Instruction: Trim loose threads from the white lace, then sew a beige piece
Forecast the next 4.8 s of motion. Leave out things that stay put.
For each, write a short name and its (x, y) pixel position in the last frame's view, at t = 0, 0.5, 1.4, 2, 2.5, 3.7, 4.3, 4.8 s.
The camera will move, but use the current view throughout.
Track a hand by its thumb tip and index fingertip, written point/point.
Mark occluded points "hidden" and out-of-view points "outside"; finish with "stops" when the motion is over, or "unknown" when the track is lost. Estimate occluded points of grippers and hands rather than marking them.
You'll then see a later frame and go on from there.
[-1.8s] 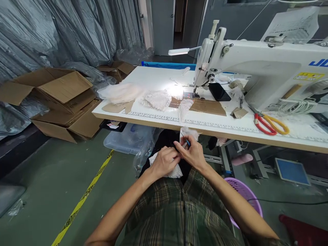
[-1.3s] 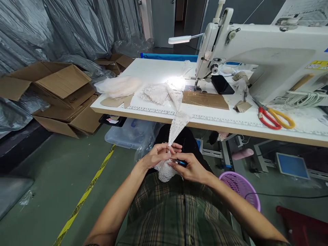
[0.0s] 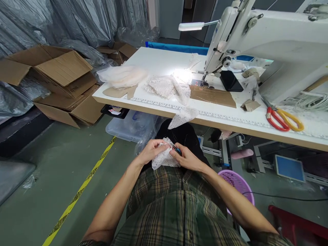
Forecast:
blue thread snips: (176, 149) (192, 137) (185, 142) (177, 138) (181, 138) (190, 150) (181, 145) (180, 152)
white lace piece stack: (167, 161) (167, 161) (167, 161) (167, 161) (167, 161) (164, 146) (161, 145) (160, 145)
white lace piece: (182, 118) (184, 120) (178, 151) (173, 151) (173, 152) (168, 145) (164, 144) (164, 143)
left hand: (170, 147)/(171, 150) (178, 135)/(176, 138) (178, 146)/(175, 145) (173, 141)/(174, 141) (174, 144)/(174, 145) (162, 141)/(158, 139) (159, 140)/(156, 137) (159, 140)/(154, 137)
right hand: (169, 153)/(174, 156) (183, 137)/(186, 140) (186, 142)/(181, 150) (177, 136)/(175, 145) (182, 137)/(178, 146) (185, 154)/(186, 157) (175, 144)/(176, 149) (180, 147)/(175, 154)

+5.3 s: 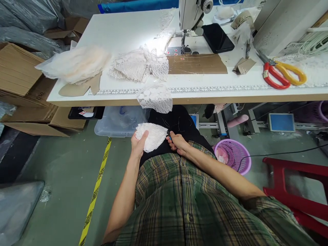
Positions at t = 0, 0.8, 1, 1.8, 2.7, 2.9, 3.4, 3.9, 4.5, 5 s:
blue thread snips: (170, 137) (172, 138) (172, 140) (173, 135) (178, 129) (179, 127) (181, 128) (184, 129) (188, 134) (185, 146)
white lace piece stack: (151, 137) (153, 137) (153, 137) (153, 137) (152, 138) (139, 136) (113, 62) (129, 71) (124, 62) (124, 62)
white lace piece: (152, 136) (154, 136) (154, 136) (154, 136) (153, 137) (140, 134) (115, 63) (130, 71) (124, 60) (124, 60)
white lace piece: (155, 96) (155, 96) (155, 96) (155, 96) (155, 96) (155, 96) (155, 96) (155, 96) (168, 123) (168, 156)
left hand: (148, 132)/(144, 130) (150, 132)/(145, 129) (149, 132)/(145, 129) (149, 132)/(145, 130) (148, 132)/(143, 131) (135, 131)/(134, 129) (120, 45)/(113, 32) (143, 63)/(138, 53) (145, 103)/(150, 109) (173, 144)/(170, 141)

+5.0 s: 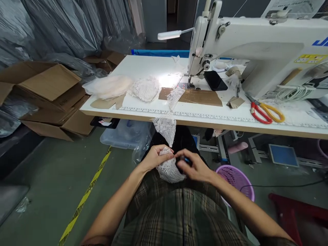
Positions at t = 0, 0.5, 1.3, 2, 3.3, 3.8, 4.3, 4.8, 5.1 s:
blue thread snips: (186, 161) (169, 147) (182, 144) (194, 147) (196, 145) (197, 144) (195, 144) (186, 139) (182, 139)
white lace piece: (170, 167) (163, 163) (161, 150) (173, 151) (174, 149) (177, 147) (175, 148) (164, 149) (162, 151)
left hand: (175, 157)/(173, 155) (168, 150)/(170, 154) (164, 142)/(165, 144) (164, 143)/(164, 143) (167, 147)/(165, 144) (163, 150)/(167, 152) (160, 150)/(162, 149) (161, 141)/(162, 134) (162, 139)/(162, 128)
right hand: (178, 164)/(174, 164) (169, 146)/(173, 156) (173, 145)/(172, 140) (184, 150)/(185, 154) (189, 144)/(185, 147) (189, 146)/(185, 145) (188, 147)/(183, 144) (178, 138)/(178, 133) (171, 139)/(171, 144)

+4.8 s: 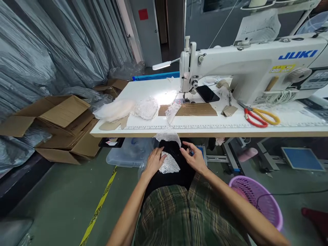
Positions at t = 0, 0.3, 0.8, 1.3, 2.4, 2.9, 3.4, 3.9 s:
blue thread snips: (189, 151) (184, 152) (185, 177) (173, 162) (169, 159) (184, 154) (179, 144) (183, 145)
white lace piece: (168, 137) (167, 142) (167, 178) (165, 177) (164, 169) (166, 167) stops
white lace piece: (172, 112) (172, 112) (172, 112) (172, 112) (172, 112) (172, 112) (165, 139) (160, 138)
left hand: (165, 155)/(165, 148) (165, 153)/(164, 143) (173, 168)/(172, 168) (167, 164)/(170, 167) (167, 161)/(168, 165) (173, 151)/(164, 143) (166, 147)/(167, 144) (154, 146)/(155, 145)
right hand: (180, 151)/(181, 146) (174, 153)/(174, 158) (177, 182)/(176, 181) (176, 156)/(173, 168) (168, 159)/(172, 166) (177, 155)/(180, 158) (169, 145)/(169, 146) (174, 146)/(175, 145)

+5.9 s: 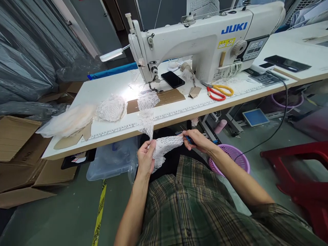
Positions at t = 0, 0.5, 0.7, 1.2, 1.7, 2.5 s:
blue thread snips: (188, 139) (187, 139) (188, 139) (187, 139) (182, 137) (154, 148)
white lace piece: (165, 148) (166, 148) (166, 148) (166, 149) (162, 154) (149, 163)
left hand: (157, 142)/(155, 144) (157, 143)/(156, 144) (157, 143)/(156, 144) (158, 145)/(157, 145) (157, 149)/(157, 147) (148, 153)/(150, 155)
right hand: (182, 133)/(178, 142) (183, 133)/(178, 142) (183, 132)/(178, 142) (183, 133)/(177, 142) (178, 133)/(174, 139) (152, 146)/(156, 154)

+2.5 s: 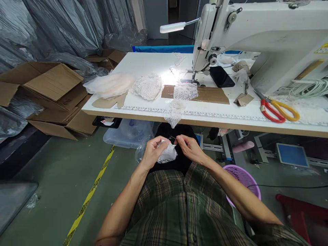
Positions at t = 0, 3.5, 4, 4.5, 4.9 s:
blue thread snips: (176, 140) hidden (189, 147) (180, 139) (179, 140)
white lace piece: (175, 111) (172, 137) (171, 147) (168, 148) (167, 151)
left hand: (170, 143)/(170, 145) (177, 136)/(177, 136) (178, 144)/(175, 141) (175, 139)/(174, 139) (174, 140)/(174, 145)
right hand: (176, 138)/(175, 147) (203, 165)/(196, 169) (178, 150)/(182, 153) (182, 141)/(178, 145) (174, 138)/(178, 147)

